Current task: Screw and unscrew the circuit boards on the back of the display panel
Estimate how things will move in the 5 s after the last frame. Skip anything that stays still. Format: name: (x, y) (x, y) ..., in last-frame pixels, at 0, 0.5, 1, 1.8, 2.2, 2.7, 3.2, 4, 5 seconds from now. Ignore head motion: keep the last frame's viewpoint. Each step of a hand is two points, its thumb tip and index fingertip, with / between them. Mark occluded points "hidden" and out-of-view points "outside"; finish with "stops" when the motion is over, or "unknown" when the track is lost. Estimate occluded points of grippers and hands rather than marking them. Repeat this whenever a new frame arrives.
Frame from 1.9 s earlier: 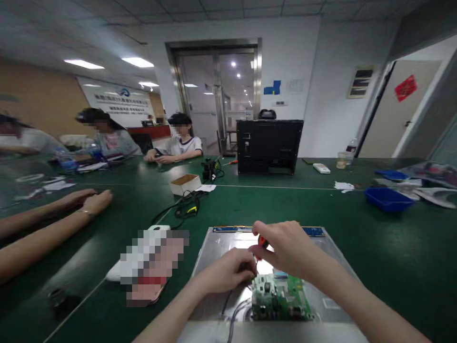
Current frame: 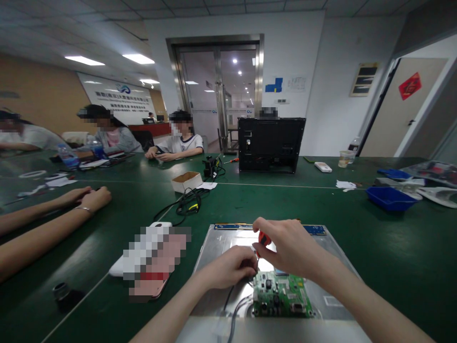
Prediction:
right hand: (262, 246)/(257, 238) (264, 251)/(256, 237) (266, 245)/(258, 236) (262, 247)/(254, 234) (267, 251)/(255, 239) stops

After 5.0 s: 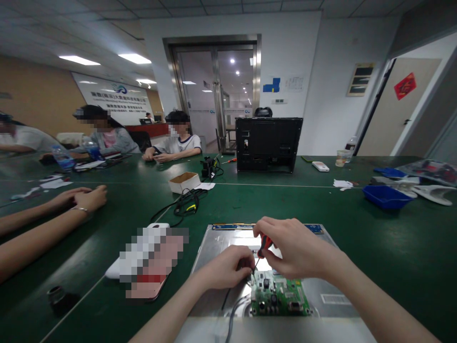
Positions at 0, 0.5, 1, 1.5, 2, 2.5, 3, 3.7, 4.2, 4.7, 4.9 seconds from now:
right hand: (265, 253)/(257, 243) (261, 250)/(257, 242) (260, 246)/(261, 239) (262, 247)/(259, 239) (267, 254)/(257, 248) (264, 256)/(254, 243) (259, 249)/(256, 238) (263, 257)/(254, 245) (259, 251)/(254, 242) stops

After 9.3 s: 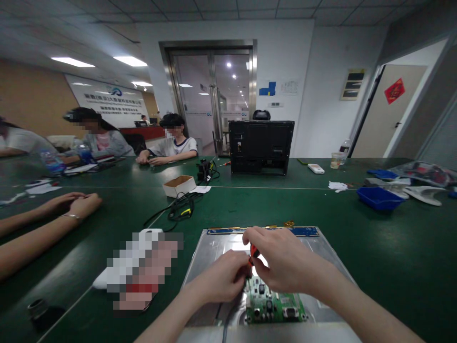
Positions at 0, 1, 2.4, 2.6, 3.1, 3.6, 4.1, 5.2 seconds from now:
right hand: (260, 261)/(246, 249) (250, 261)/(249, 245) (253, 260)/(253, 254) (252, 258)/(254, 254) (247, 253)/(253, 255) (257, 255)/(251, 247) (249, 254)/(255, 257) (258, 258)/(253, 251)

